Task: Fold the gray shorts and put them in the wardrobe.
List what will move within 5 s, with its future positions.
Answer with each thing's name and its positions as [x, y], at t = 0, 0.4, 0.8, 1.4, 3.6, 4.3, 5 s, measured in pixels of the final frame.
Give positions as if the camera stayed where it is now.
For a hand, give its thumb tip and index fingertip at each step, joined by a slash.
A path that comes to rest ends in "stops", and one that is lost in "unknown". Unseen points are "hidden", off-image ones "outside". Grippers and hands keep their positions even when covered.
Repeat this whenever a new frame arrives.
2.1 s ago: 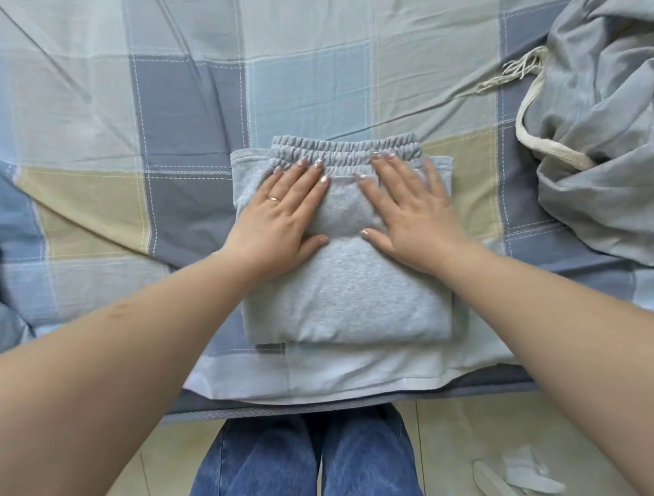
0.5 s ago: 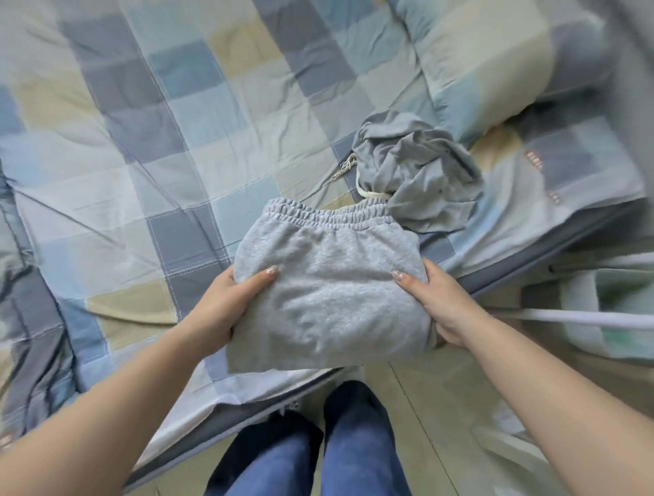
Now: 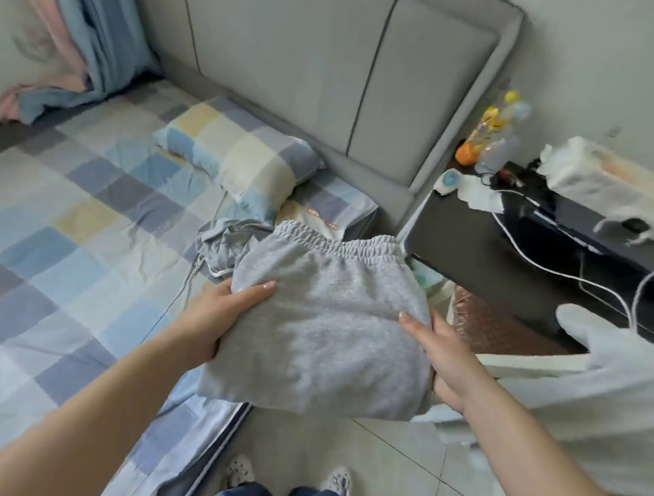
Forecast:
gray elastic-waist shorts: [322, 327] outside outside outside outside outside outside
left hand: [272, 288]/[277, 281] [650, 392]/[611, 371] outside outside outside outside outside
right hand: [399, 315]/[393, 300] outside outside outside outside outside outside

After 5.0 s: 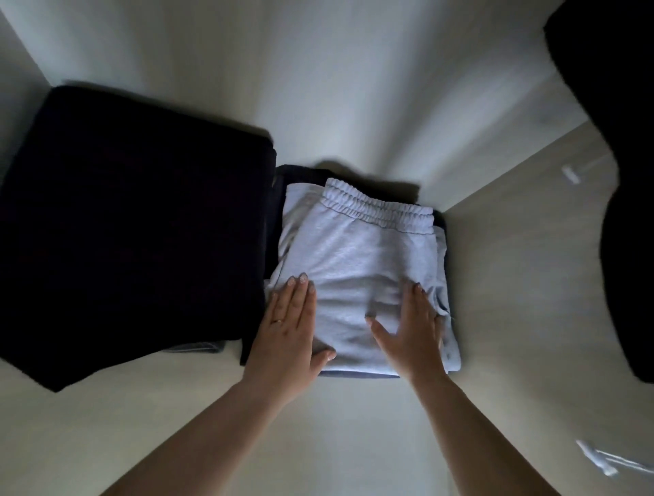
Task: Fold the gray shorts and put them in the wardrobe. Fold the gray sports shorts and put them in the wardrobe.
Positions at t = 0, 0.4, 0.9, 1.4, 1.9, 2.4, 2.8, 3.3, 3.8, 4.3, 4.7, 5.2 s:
left hand: [336, 342]/[308, 276] [228, 340]/[244, 322] unknown
right hand: [369, 313]/[411, 276] [302, 341]/[301, 308] unknown

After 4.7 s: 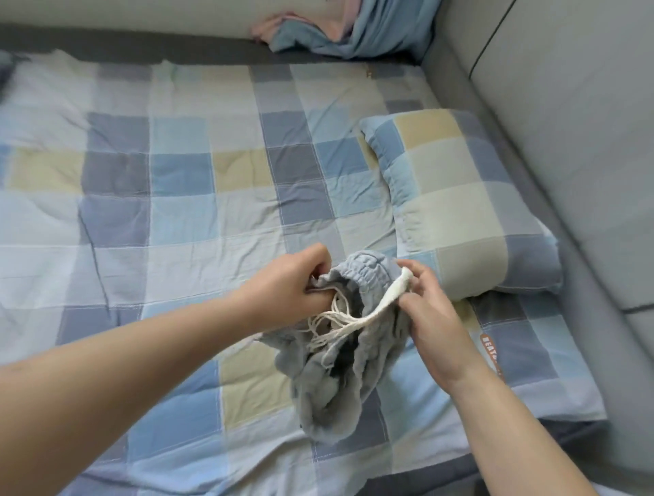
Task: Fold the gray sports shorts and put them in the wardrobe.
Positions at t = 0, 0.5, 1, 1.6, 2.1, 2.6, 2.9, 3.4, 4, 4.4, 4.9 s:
gray sports shorts with white drawstring: [339, 337] [85, 359] outside outside outside outside outside [72, 207] [181, 358] [191, 369] [191, 369]

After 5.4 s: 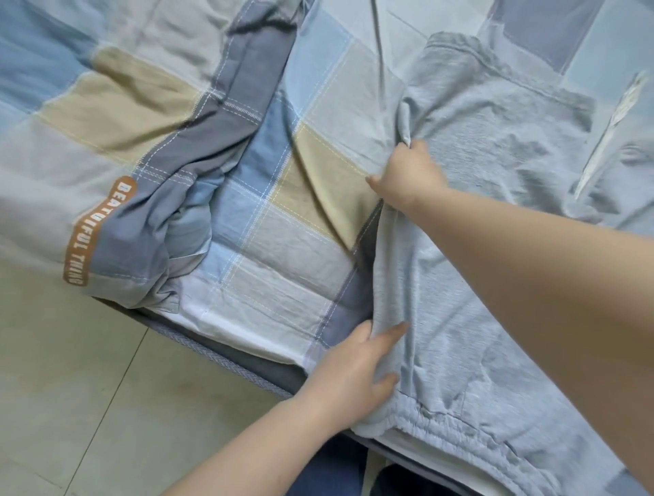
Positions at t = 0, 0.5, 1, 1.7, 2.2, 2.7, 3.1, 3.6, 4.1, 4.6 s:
gray sports shorts with white drawstring: [511, 271] [556, 309] [563, 300] [567, 306] [569, 300] [595, 325] [563, 359] outside outside [626, 299]
left hand: [399, 370]/[410, 312] [569, 454]/[593, 378] outside outside/[625, 477] [551, 401]/[560, 375] [476, 433]/[472, 423] [454, 488]/[425, 473] [610, 387]/[607, 412] outside [538, 311]/[518, 301]
right hand: [373, 174]/[399, 154] [613, 191]/[623, 141] outside outside [649, 405]/[641, 403] outside/[571, 485] outside outside outside outside/[652, 402]

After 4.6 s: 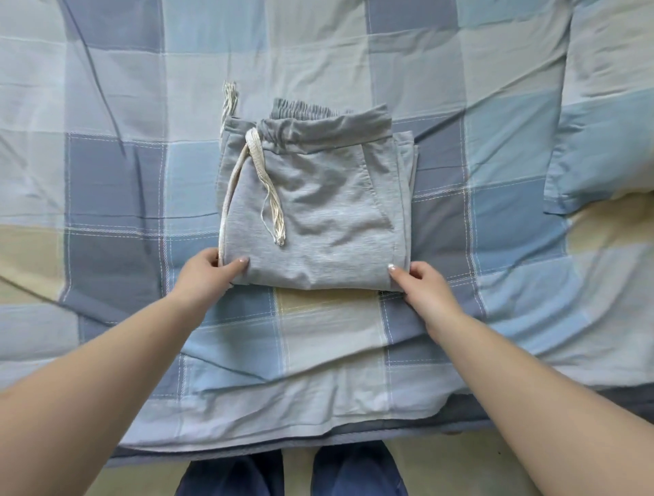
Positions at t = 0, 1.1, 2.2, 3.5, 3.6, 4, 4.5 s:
gray sports shorts with white drawstring: [317, 202] [313, 312] [315, 310] hidden hidden hidden hidden
left hand: [246, 257]/[239, 256] [307, 288]/[299, 231] [245, 321]/[207, 289] unknown
right hand: [386, 266]/[389, 271] [320, 281]/[323, 229] [387, 300]/[404, 276] unknown

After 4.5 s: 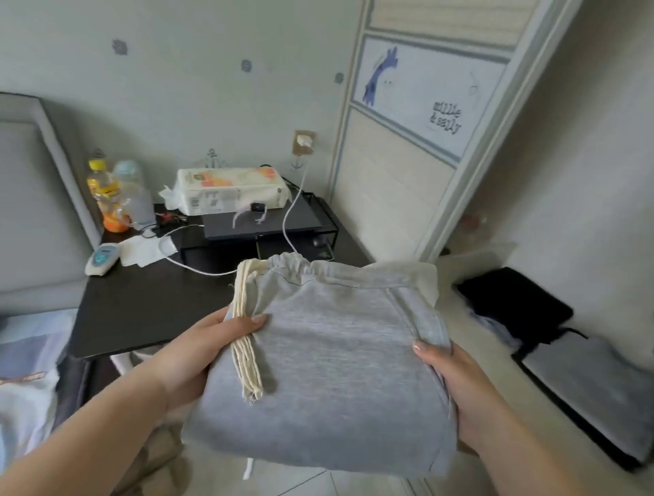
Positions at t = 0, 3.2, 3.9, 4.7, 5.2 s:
gray sports shorts with white drawstring: [327, 368] [610, 380] stops
left hand: [264, 322]/[275, 315] [608, 377]/[620, 354] [595, 386]/[597, 365] [549, 327]/[554, 323] [486, 241]/[488, 238]
right hand: [406, 353]/[391, 334] [630, 387]/outside [604, 386]/[637, 396] [571, 335]/[573, 328] [512, 248]/[513, 236]

